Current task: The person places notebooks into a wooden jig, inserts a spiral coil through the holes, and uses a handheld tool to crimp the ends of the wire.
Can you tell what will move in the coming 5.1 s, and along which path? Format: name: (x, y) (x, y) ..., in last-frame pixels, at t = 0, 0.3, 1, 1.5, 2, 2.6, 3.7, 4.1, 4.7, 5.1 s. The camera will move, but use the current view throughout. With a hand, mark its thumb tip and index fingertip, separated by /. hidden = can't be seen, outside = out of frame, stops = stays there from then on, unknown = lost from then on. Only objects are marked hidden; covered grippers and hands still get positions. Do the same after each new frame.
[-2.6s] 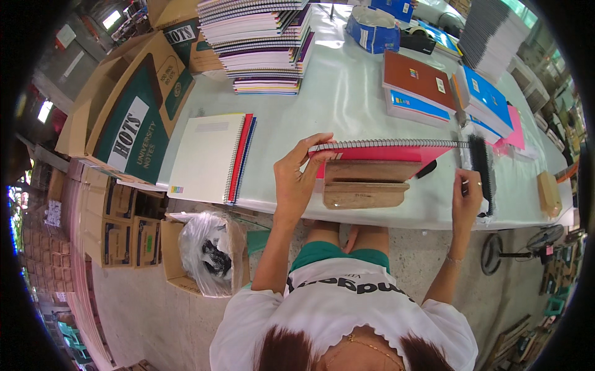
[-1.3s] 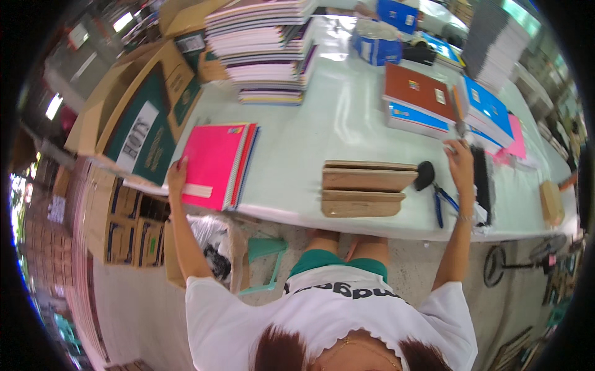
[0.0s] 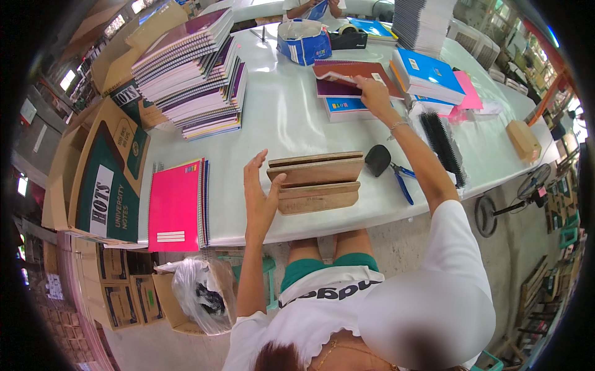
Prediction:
reddish-brown notebook: (355, 76) (344, 66) (368, 133) (324, 144) (298, 153) (302, 151) (276, 152) (275, 153) (278, 154) (281, 166)
black spiral coil: hidden hidden hidden hidden hidden hidden (383, 138) (380, 125) (399, 171) (412, 148)
left hand: (279, 174)/(265, 153) (287, 145)/(262, 130) (319, 139)/(309, 122) (284, 155)/(264, 129) (269, 175)/(257, 161) (259, 170)/(228, 153) (357, 141)/(342, 132) (358, 142)/(342, 135) (359, 143)/(344, 136) (359, 158)/(351, 151)
right hand: (363, 90)/(356, 78) (393, 61)/(390, 55) (393, 148)/(398, 137) (359, 173)/(364, 157) (431, 134)/(433, 124) (433, 114)/(434, 112) (379, 138)/(370, 134) (376, 136)/(375, 125) (372, 137)/(369, 130) (375, 153)/(372, 147)

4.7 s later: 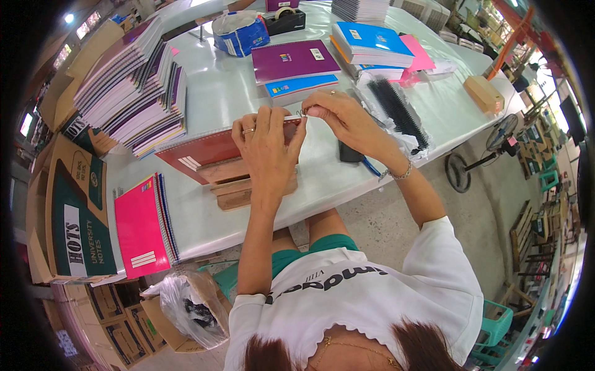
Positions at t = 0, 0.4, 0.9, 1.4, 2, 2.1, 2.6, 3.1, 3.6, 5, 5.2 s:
reddish-brown notebook: (221, 151) (227, 163) (239, 173) (236, 171) (223, 149) (223, 146) (224, 150) (224, 148) (222, 147) (243, 140) (243, 142)
black spiral coil: (349, 144) (358, 116) (360, 130) (358, 129) (308, 118) (312, 117) (332, 146) (336, 131) (348, 132) (324, 118) (322, 123)
black rubber pad: (349, 153) (349, 153) (349, 153) hidden hidden hidden (347, 148) (342, 148) (331, 127) (306, 101) (305, 109)
left hand: (301, 123)/(284, 119) (305, 138)/(295, 133) (308, 175)/(300, 169) (308, 170)/(299, 164) (297, 125)/(288, 112) (298, 123)/(290, 110) (302, 145)/(297, 132) (304, 136)/(296, 125) (308, 137)/(299, 120) (281, 134)/(252, 119) (268, 135)/(239, 125)
right hand: (313, 114)/(308, 106) (319, 129)/(315, 124) (319, 171)/(315, 165) (323, 170)/(314, 163) (314, 125)/(314, 122) (313, 120)/(315, 119) (354, 165)/(332, 138) (346, 163)/(321, 133) (331, 144)/(320, 112) (303, 117)/(298, 98) (299, 127)/(296, 115)

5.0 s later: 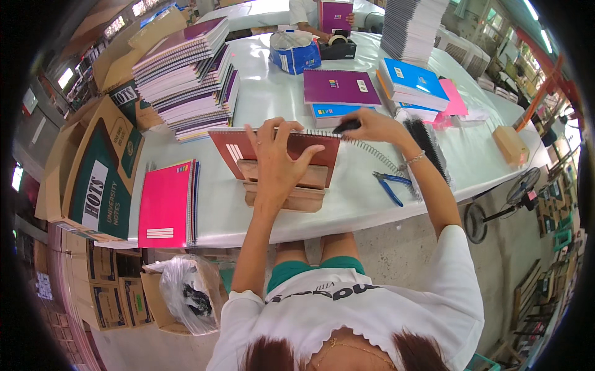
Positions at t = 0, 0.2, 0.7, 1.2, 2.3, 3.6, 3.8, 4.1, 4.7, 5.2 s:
reddish-brown notebook: (286, 148) (286, 150) (282, 149) (283, 146) (284, 154) (276, 156) (278, 154) stops
black spiral coil: (361, 145) (358, 148) (354, 147) (351, 141) (334, 144) (312, 150) (310, 148) (300, 153) (301, 137) (295, 137)
black rubber pad: (348, 126) (345, 133) (333, 124) (341, 121) (297, 126) (268, 139) (264, 137) (260, 141) (271, 123) (255, 131)
left hand: (321, 150)/(299, 131) (310, 149)/(287, 134) (307, 147)/(278, 134) (307, 141)/(278, 128) (276, 146)/(254, 133) (253, 146)/(222, 122) (242, 143)/(213, 121) (232, 140)/(217, 122) (229, 137)/(223, 123) (226, 140)/(217, 121)
right hand: (342, 140)/(341, 123) (337, 148)/(336, 137) (342, 121)/(327, 121) (338, 124)/(338, 117) (307, 112)/(288, 117) (276, 132)/(266, 129) (270, 130)/(263, 126) (262, 140)/(259, 133) (268, 131)/(274, 124) (250, 135)/(255, 131)

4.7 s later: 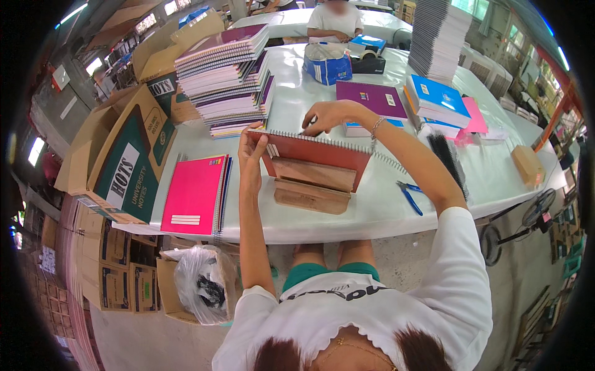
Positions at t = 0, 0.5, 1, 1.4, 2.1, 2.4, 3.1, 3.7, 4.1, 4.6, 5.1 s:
reddish-brown notebook: (311, 153) (312, 153) (314, 152) (311, 153) (313, 152) (310, 152) (312, 154) (303, 148) (301, 145) (285, 147) (165, 160)
black spiral coil: (333, 143) (328, 141) (330, 146) (327, 145) (328, 143) (320, 135) (323, 143) (314, 143) (308, 139) (299, 144) (142, 132)
black rubber pad: (311, 123) (298, 129) (290, 125) (282, 124) (284, 115) (325, 126) (387, 144) stops
blue-handled pliers: (410, 193) (410, 193) (410, 193) (410, 193) (410, 193) (410, 193) (395, 181) (270, 178) (274, 192) (388, 184) (406, 185)
left hand: (267, 135)/(262, 122) (264, 137)/(256, 120) (265, 136)/(257, 118) (263, 138)/(255, 120) (265, 137)/(256, 119) (263, 142)/(259, 132) (272, 165)/(268, 157) (275, 173)/(277, 159) (274, 177)/(276, 161) (257, 170)/(259, 159) (110, 173)/(111, 168)
right hand: (303, 134)/(308, 128) (287, 135)/(291, 133) (299, 132)/(299, 136) (297, 131)/(282, 129) (284, 102)/(274, 117) (325, 134)/(326, 128) (400, 193)/(408, 180) (285, 198)/(288, 172) (283, 194)/(281, 189) (397, 191)/(397, 179) (407, 182)/(406, 172)

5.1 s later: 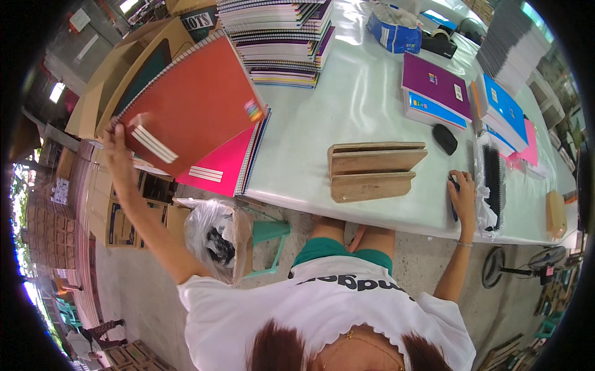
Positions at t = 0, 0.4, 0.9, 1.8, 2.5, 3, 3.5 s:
reddish-brown notebook: (189, 105) (186, 138) (217, 143) (223, 143) stops
black spiral coil: (164, 71) (207, 126) (248, 151) (252, 149) stops
left hand: (119, 123)/(121, 115) (198, 66)/(211, 64) (260, 130)/(249, 106) (335, 167)/(326, 143) (312, 164)/(301, 146) (325, 169)/(319, 150) (323, 168)/(320, 153)
right hand: (451, 184)/(453, 173) (455, 185)/(456, 177) (459, 161)/(458, 154) (402, 85)/(403, 76) (465, 99)/(463, 109) (456, 111)/(464, 121) (459, 109)/(465, 120)

